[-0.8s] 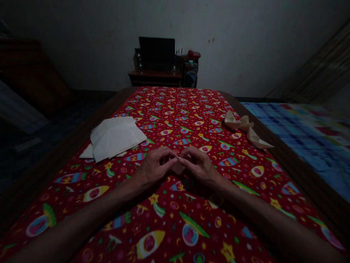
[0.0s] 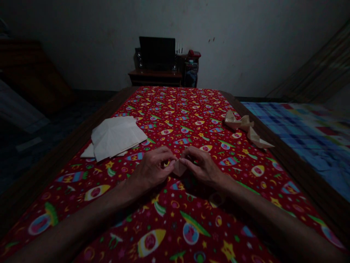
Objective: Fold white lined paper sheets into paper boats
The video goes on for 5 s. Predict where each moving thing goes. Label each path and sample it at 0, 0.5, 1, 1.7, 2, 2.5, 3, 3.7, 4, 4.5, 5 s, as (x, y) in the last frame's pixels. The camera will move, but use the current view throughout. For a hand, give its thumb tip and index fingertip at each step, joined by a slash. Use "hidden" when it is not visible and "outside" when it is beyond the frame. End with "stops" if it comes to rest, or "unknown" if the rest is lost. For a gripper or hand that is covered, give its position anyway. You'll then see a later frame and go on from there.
left hand: (174, 160)/(178, 162) (174, 161)/(175, 164) (167, 158)/(170, 160) (174, 169)/(175, 170) (176, 167)/(175, 171) (175, 166)/(175, 169) (172, 166)/(173, 168) (166, 169)/(164, 171) (164, 167)/(165, 169) (172, 171)/(169, 170) (174, 170)/(177, 164)
right hand: (183, 160)/(183, 161) (180, 162)/(184, 165) (182, 160)/(185, 164) (182, 164)/(184, 167) (182, 167)/(184, 169) (189, 159)/(189, 163) (188, 170)/(185, 170) (189, 172)/(189, 173) (184, 171)/(188, 172) (185, 169)/(188, 170) (184, 171)/(184, 168)

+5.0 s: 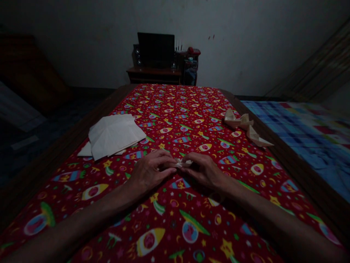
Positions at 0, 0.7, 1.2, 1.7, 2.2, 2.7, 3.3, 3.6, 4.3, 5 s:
white paper boat: (180, 164) (176, 164) (172, 164) (175, 162) (173, 161) (180, 167) (175, 171) (171, 163) (177, 160) (177, 163)
left hand: (174, 168)/(177, 163) (173, 168)/(170, 163) (172, 172)/(175, 159) (171, 165)/(166, 167) (174, 165)/(175, 151) (172, 160)/(176, 150) (169, 164)/(175, 154) (161, 159)/(166, 148) (169, 165)/(176, 161) (169, 167)/(173, 171)
right hand: (183, 170)/(183, 167) (185, 167)/(189, 169) (184, 172)/(187, 173) (185, 168)/(187, 168) (181, 164)/(181, 164) (186, 166)/(180, 168) (182, 159)/(176, 155) (178, 174)/(176, 157) (186, 162)/(184, 161) (187, 169)/(183, 170)

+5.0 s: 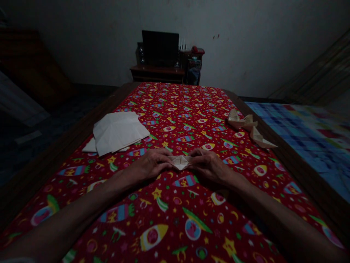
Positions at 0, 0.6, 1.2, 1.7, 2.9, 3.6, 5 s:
white paper boat: (180, 161) (181, 162) (180, 159) (178, 158) (178, 158) (179, 153) (181, 157)
left hand: (172, 165)/(176, 169) (175, 166)/(177, 169) (171, 161)/(171, 162) (172, 158)/(177, 148) (165, 169)/(169, 159) (169, 148)/(169, 139) (170, 153)/(172, 147)
right hand: (190, 167)/(186, 168) (187, 169)/(184, 169) (189, 160)/(192, 163) (188, 158)/(190, 158) (193, 171)/(188, 166) (193, 162)/(193, 156) (189, 158)/(187, 160)

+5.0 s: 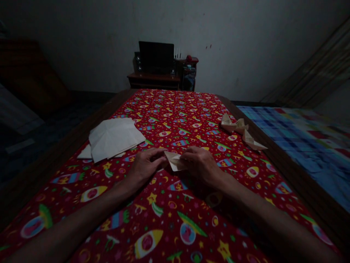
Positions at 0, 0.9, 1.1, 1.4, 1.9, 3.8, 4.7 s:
white paper boat: (176, 161) (177, 158) (176, 158) (176, 158) (176, 158) (250, 134) (253, 139)
left hand: (166, 158)/(167, 152) (174, 161)/(172, 160) (175, 161)/(172, 161) (172, 160)/(171, 159) (174, 161)/(172, 159) (174, 169)/(180, 170) (173, 170)/(181, 170)
right hand: (184, 162)/(182, 163) (183, 163)/(181, 166) (178, 167)/(183, 175) (180, 161)/(183, 170) (180, 161)/(185, 172) (259, 134)/(260, 136) (256, 128)/(261, 135)

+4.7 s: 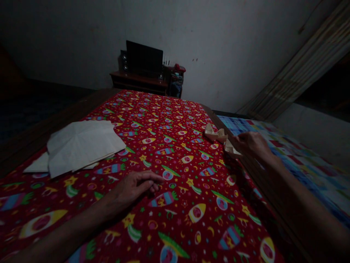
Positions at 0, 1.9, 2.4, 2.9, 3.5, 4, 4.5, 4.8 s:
white lined paper sheet: (86, 143) (108, 142) (152, 169) (164, 179) (163, 169) (166, 165) stops
left hand: (155, 183)/(164, 182) (134, 160)/(134, 164) (154, 195)/(161, 188) (141, 191)/(156, 191) (145, 172)/(139, 178) (154, 172)/(157, 163) (164, 191)/(172, 176) (165, 192)/(173, 176)
right hand: (234, 138)/(238, 145) (177, 175)/(177, 175) (177, 186)/(171, 188) (191, 194)/(182, 189) (179, 165)/(181, 170) stops

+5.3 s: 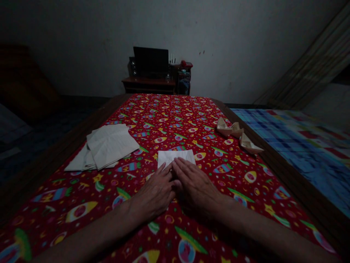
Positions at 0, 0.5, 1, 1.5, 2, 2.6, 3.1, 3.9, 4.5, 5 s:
white lined paper sheet: (176, 160) (177, 163) (176, 162) (178, 161) (178, 177) (178, 170) (177, 168) stops
left hand: (178, 189)/(185, 182) (168, 190)/(178, 177) (163, 178)/(168, 172) (164, 178)/(173, 163) (167, 182)/(174, 181) (169, 172)/(165, 179) (166, 167)/(167, 154) (180, 187)/(187, 173) (180, 186)/(186, 174) (171, 188)/(180, 176)
right hand: (180, 182)/(175, 163) (190, 197)/(185, 171) (183, 182)/(182, 179) (176, 180)/(174, 177) (190, 180)/(185, 179) (193, 174)/(194, 181) (190, 168)/(194, 176) (190, 167)/(196, 177) (189, 176)/(187, 175) (191, 194)/(185, 179)

